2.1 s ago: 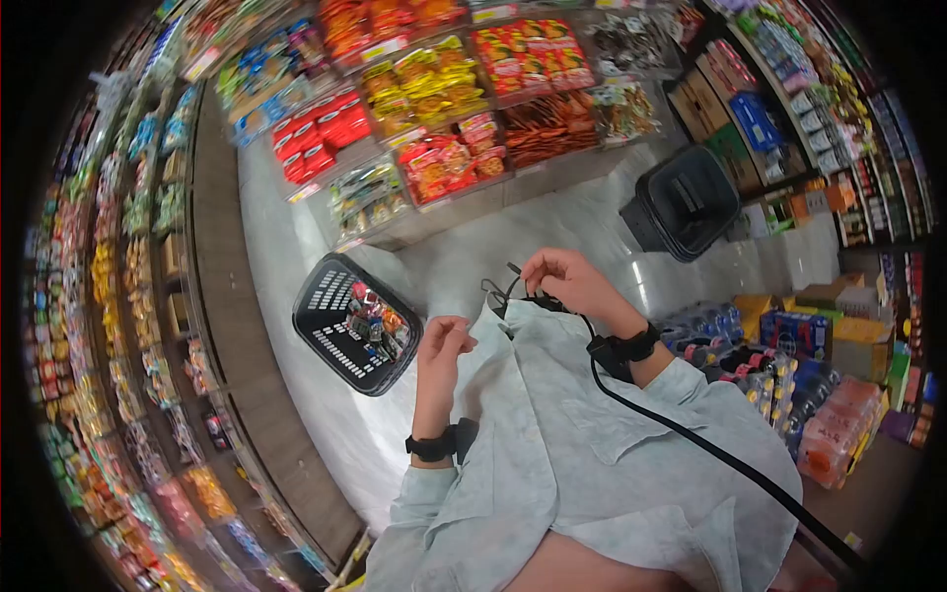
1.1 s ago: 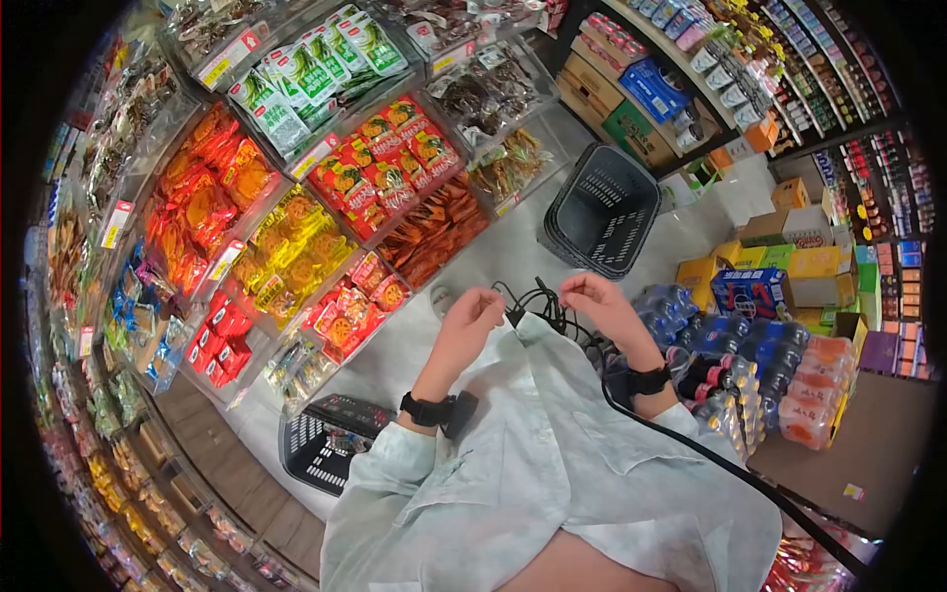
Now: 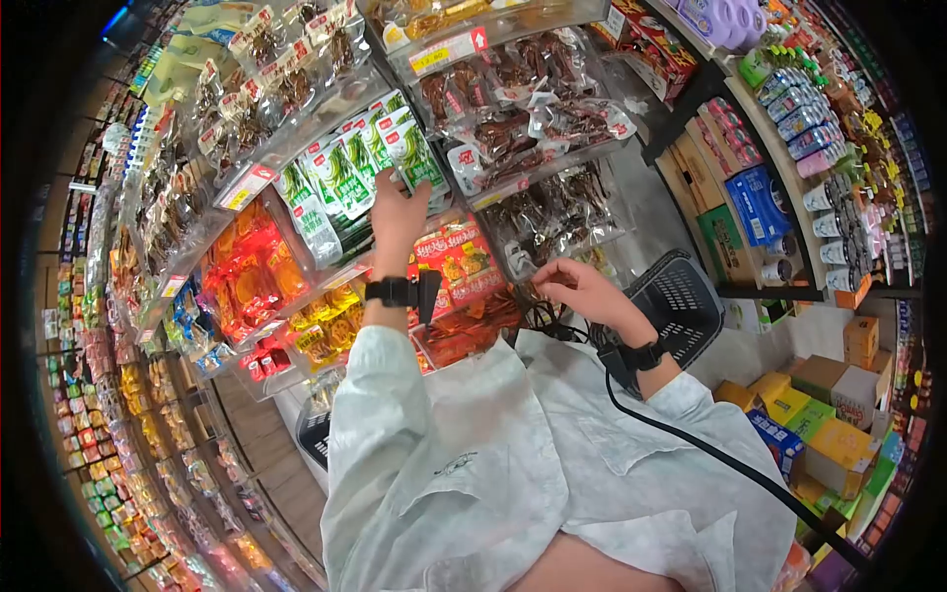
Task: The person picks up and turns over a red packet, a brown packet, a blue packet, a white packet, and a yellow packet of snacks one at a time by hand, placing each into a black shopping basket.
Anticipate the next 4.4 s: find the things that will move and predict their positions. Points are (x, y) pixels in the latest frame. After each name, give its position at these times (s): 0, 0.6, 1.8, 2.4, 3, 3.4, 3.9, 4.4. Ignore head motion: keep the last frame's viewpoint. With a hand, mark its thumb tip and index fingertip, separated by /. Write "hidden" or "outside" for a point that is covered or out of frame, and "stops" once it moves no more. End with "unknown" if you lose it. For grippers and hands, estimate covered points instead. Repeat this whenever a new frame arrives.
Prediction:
green and white kelp snack packet: (411, 152) (404, 178) (520, 391) (491, 439) (437, 460) (420, 465) (341, 452) (341, 452)
left hand: (426, 181)/(391, 170) (391, 192)/(379, 187) (476, 487)/(475, 477) (477, 543)/(475, 540) (398, 576)/(399, 572) (367, 578)/(370, 573) (302, 557)/(297, 546) (297, 534)/(297, 524)
right hand: (545, 289)/(538, 281) (537, 308)/(533, 299) (488, 488)/(481, 465) (488, 543)/(476, 526) (399, 578)/(395, 572) (362, 573)/(365, 571) (294, 542)/(294, 537) (279, 518)/(283, 514)

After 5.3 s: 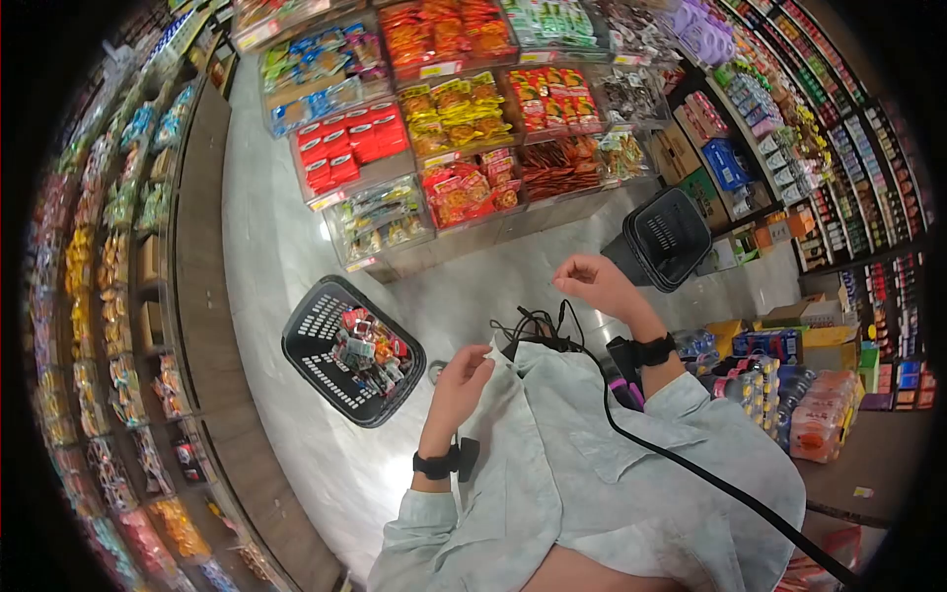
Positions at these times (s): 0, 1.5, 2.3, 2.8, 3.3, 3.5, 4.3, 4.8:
white and green kelp snack packet: (530, 30) (530, 30) (524, 24) (581, 85) (623, 117) (642, 143) (631, 252) (540, 365)
left hand: (490, 363)/(489, 352) (584, 135)/(580, 135) (571, 133)/(563, 135) (577, 106)/(581, 109) (641, 131)/(632, 120) (665, 161)/(655, 146) (657, 269)/(645, 262) (557, 387)/(549, 383)
right hand: (559, 282)/(560, 283) (619, 85)/(615, 86) (550, 30)/(538, 37) (618, 84)/(607, 86) (651, 132)/(648, 121) (669, 157)/(666, 145) (667, 260)/(657, 246) (542, 334)/(537, 337)

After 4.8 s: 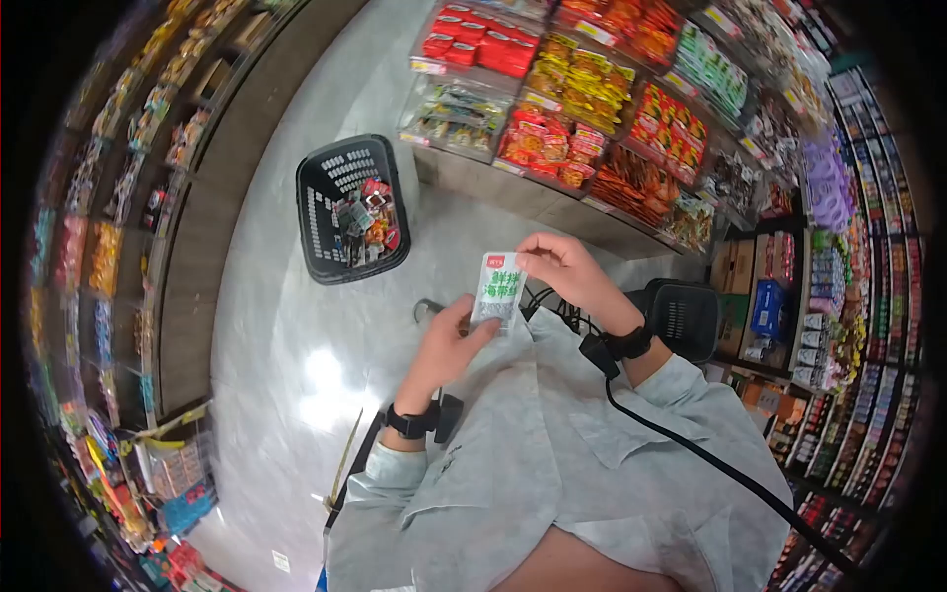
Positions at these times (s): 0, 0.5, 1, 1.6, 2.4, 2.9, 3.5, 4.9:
white and green kelp snack packet: (497, 293) (361, 282) (282, 154) (362, 219) (362, 219) (362, 219) hidden hidden
left hand: (497, 324)/(493, 316) (381, 308)/(383, 312) (275, 215)/(296, 205) (305, 150)/(318, 150) (351, 228)/(363, 228) (517, 253)/(524, 252) (631, 226)/(631, 229) (687, 135)/(681, 139)
right hand: (520, 260)/(514, 262) (398, 244)/(399, 249) (323, 149)/(315, 146) (366, 86)/(359, 87) (519, 183)/(510, 185) (632, 267)/(623, 261) (696, 255)/(690, 248) (725, 95)/(731, 95)

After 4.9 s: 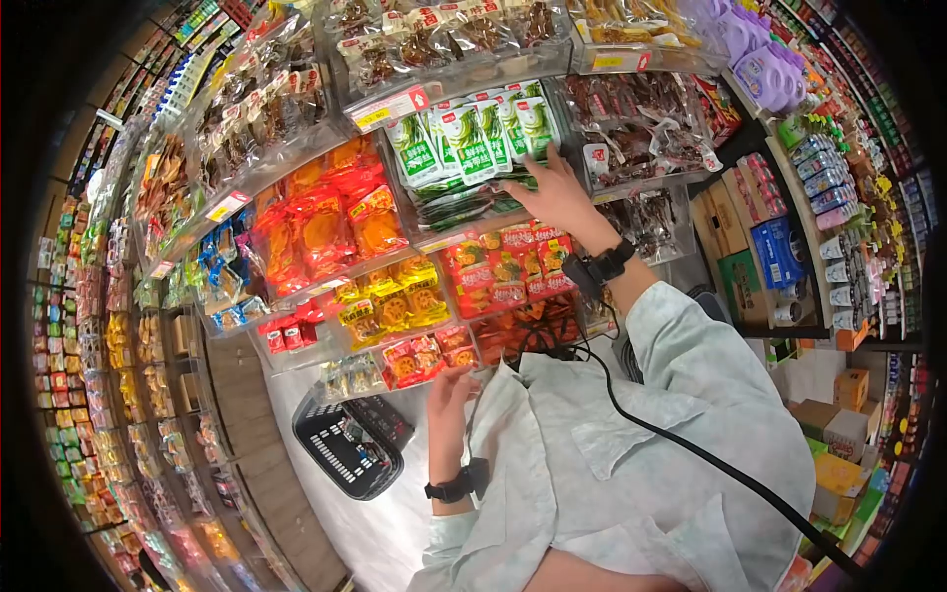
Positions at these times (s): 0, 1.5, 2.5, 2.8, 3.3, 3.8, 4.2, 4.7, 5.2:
white and green kelp snack packet: (534, 129) (502, 520) outside outside (274, 565) (372, 436) stops
left hand: (463, 376)/(469, 369) (510, 509)/(513, 492) (395, 585)/(390, 573) (359, 586)/(357, 577) (296, 562)/(305, 552) (276, 532)/(281, 525) (281, 540)/(285, 534) (333, 569)/(339, 564) (368, 570)/(375, 564)
right hand: (510, 188)/(528, 155) (533, 509)/(523, 500) (395, 585)/(398, 580) (359, 585)/(358, 581) (300, 553)/(290, 537) (277, 512)/(278, 513) (282, 522)/(281, 523) (341, 558)/(332, 557) (401, 570)/(389, 566)

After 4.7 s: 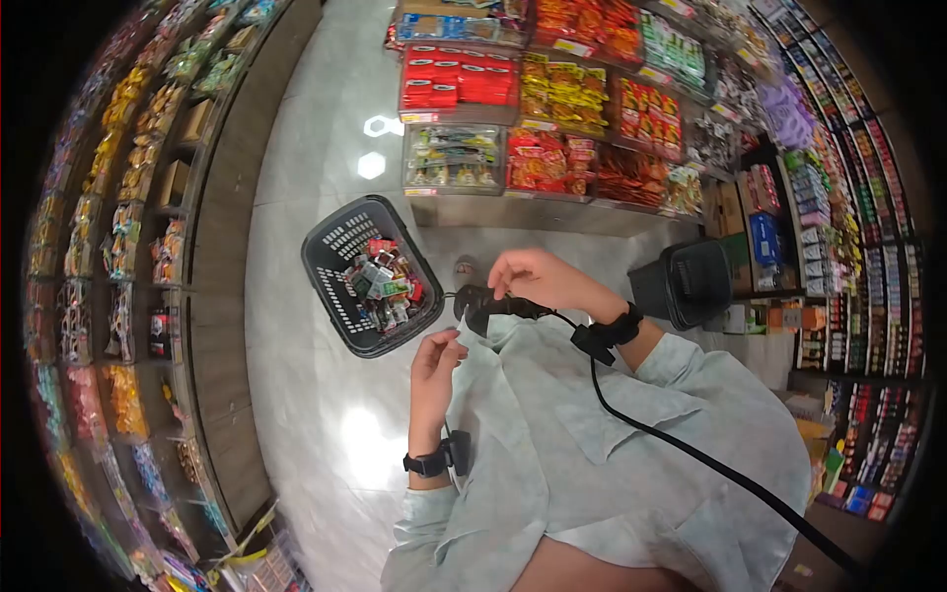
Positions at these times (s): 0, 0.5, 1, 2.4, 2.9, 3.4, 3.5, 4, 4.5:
red snack packet: hidden hidden (669, 142) (669, 142) (659, 142) (654, 141) (654, 141) (665, 174) (654, 200)
left hand: (451, 342)/(458, 336) (535, 326)/(539, 321) (668, 281)/(665, 279) (682, 132)/(679, 136) (670, 134)/(663, 133) (679, 133)/(673, 133) (682, 129)/(676, 128) (702, 140)/(699, 140) (712, 169)/(709, 167)
right hand: (514, 286)/(495, 286) (609, 301)/(597, 292) (703, 282)/(698, 270) (693, 149)/(688, 145) (674, 139)/(673, 135) (687, 135)/(684, 124) (692, 134)/(690, 124) (709, 148)/(708, 146) (721, 178)/(714, 167)

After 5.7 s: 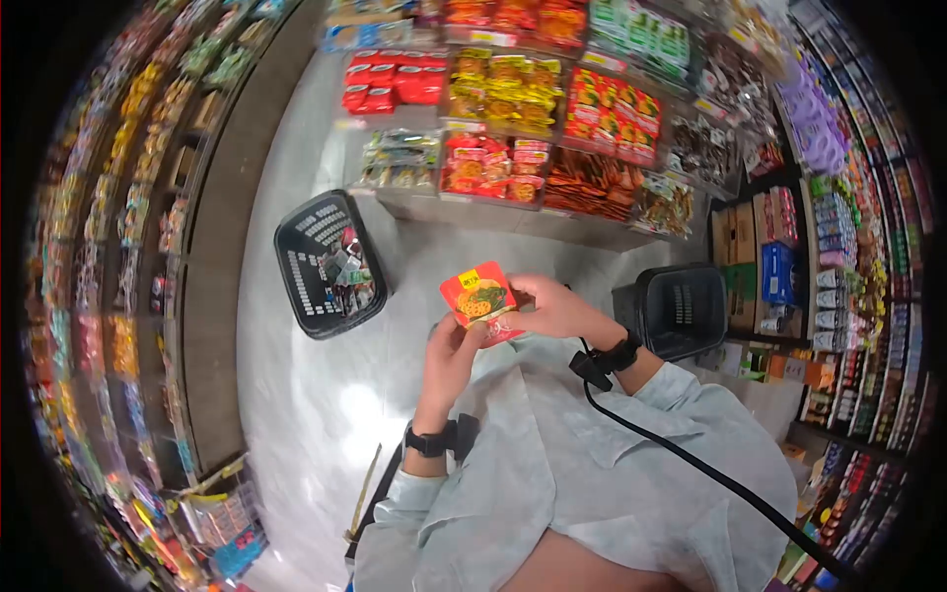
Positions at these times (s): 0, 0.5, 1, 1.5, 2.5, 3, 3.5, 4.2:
red snack packet: (482, 303) (343, 335) (245, 269) (357, 265) (357, 265) (357, 265) (357, 265) hidden
left hand: (480, 322)/(482, 314) (351, 354)/(356, 351) (241, 303)/(259, 290) (240, 254)/(258, 249) (320, 312)/(334, 313) (411, 272)/(421, 272) (401, 219)/(409, 221) (356, 84)/(367, 89)
right hand: (502, 322)/(489, 302) (362, 341)/(360, 332) (261, 256)/(269, 269) (270, 220)/(272, 223) (368, 293)/(375, 292) (493, 263)/(495, 267) (491, 202)/(495, 206) (394, 93)/(399, 94)

